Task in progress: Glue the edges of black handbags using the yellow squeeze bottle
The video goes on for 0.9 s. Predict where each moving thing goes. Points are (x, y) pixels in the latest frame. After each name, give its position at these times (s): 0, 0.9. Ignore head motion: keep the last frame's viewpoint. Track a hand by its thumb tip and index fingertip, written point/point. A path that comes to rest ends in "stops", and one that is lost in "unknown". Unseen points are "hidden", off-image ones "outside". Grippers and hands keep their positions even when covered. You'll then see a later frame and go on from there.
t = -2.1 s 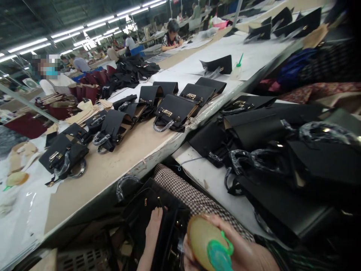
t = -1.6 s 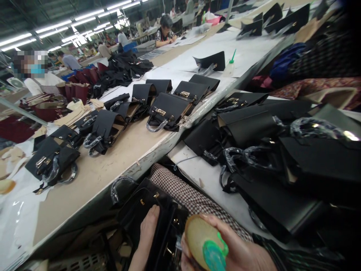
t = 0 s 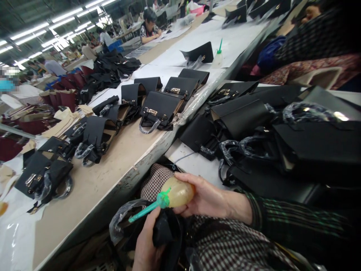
yellow squeeze bottle with green nozzle: (176, 193) (187, 199)
black handbag with plastic-wrapped handles: (158, 241) (161, 233)
left hand: (163, 230)/(160, 208) (168, 227)/(171, 208)
right hand: (175, 174)/(169, 193) (183, 182)/(178, 190)

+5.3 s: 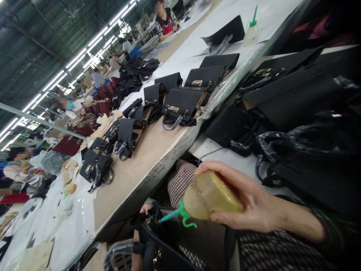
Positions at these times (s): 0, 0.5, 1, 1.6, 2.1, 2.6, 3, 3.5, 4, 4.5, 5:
yellow squeeze bottle with green nozzle: (208, 198) (210, 195) (213, 183) (202, 177) (210, 180) (204, 176) (209, 181) (217, 189) (228, 195) (222, 189) (216, 189)
black handbag with plastic-wrapped handles: hidden hidden (181, 233) (185, 228) (188, 229) (188, 228) (189, 229) (189, 232) stops
right hand: (209, 217)/(199, 174) (209, 214)/(203, 172) (213, 192)/(205, 166) (202, 190)/(194, 165) (209, 191)/(200, 169) (204, 190)/(197, 166) (208, 195)/(200, 170) (219, 203)/(205, 178) (230, 210)/(214, 185) (222, 205)/(212, 178) (217, 206)/(207, 177)

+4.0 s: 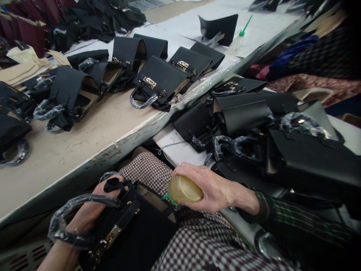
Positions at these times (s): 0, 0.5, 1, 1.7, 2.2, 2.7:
yellow squeeze bottle with green nozzle: (184, 190) (181, 184) (175, 184) (187, 194) (190, 190) (189, 168)
right hand: (181, 204)/(173, 179) (176, 200)/(174, 171) (171, 202)/(169, 170) (183, 209)/(176, 182) (184, 205)/(179, 181) (186, 172)/(186, 156)

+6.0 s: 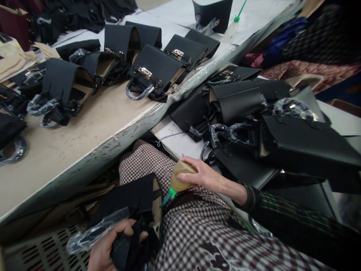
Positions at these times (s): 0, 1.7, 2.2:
yellow squeeze bottle with green nozzle: (182, 177) (192, 157) (205, 209)
black handbag with plastic-wrapped handles: (129, 215) (79, 241) (109, 265)
left hand: (146, 234)/(132, 235) (45, 222)/(22, 224) unknown
right hand: (177, 177)/(177, 170) (196, 144)/(180, 159) (207, 183)/(181, 208)

